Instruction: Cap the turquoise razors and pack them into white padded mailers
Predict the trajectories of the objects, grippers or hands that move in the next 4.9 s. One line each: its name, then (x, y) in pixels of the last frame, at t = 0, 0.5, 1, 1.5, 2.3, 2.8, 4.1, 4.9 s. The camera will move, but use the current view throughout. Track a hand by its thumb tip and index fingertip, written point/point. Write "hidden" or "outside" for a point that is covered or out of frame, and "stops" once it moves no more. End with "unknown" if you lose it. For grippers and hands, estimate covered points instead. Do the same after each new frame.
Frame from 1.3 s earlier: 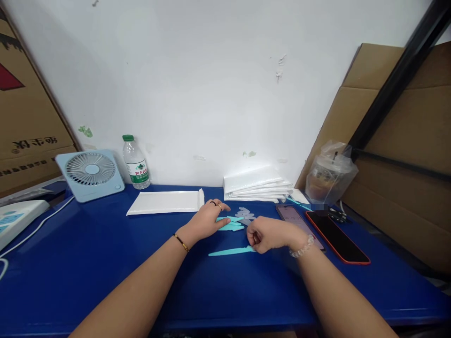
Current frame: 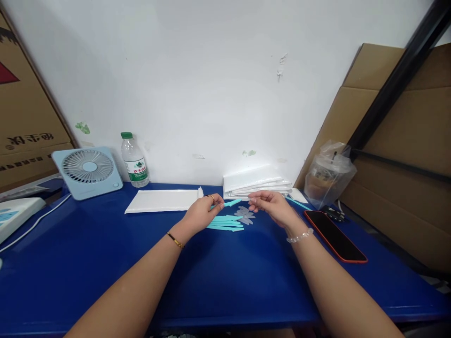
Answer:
clear plastic razor cap: (245, 198) (243, 203) (240, 209) hidden hidden hidden hidden hidden
clear plastic razor cap: hidden hidden hidden hidden hidden (245, 219) (244, 203) (238, 216)
left hand: (224, 204)/(223, 208) (226, 207)/(225, 210) (226, 212)/(224, 207) (225, 228)/(224, 228) (223, 214)/(221, 219) (221, 212)/(220, 208) (220, 206)/(217, 213) (222, 213)/(219, 209)
right hand: (253, 199)/(250, 198) (247, 201)/(246, 205) (240, 207)/(240, 210) (251, 217)/(248, 215) (247, 216)/(243, 218) (249, 222)/(246, 220) (248, 206)/(248, 204) (238, 218)/(235, 221)

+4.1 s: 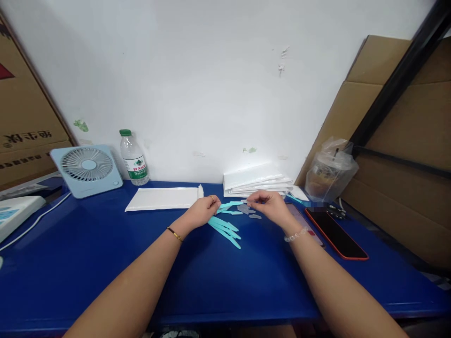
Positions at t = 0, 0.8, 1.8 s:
clear plastic razor cap: (244, 201) (238, 214) hidden
left hand: (220, 204)/(217, 211) (222, 211)/(219, 207) (224, 218)/(222, 220)
right hand: (248, 204)/(248, 202) (238, 216)/(235, 219) (243, 216)/(242, 217)

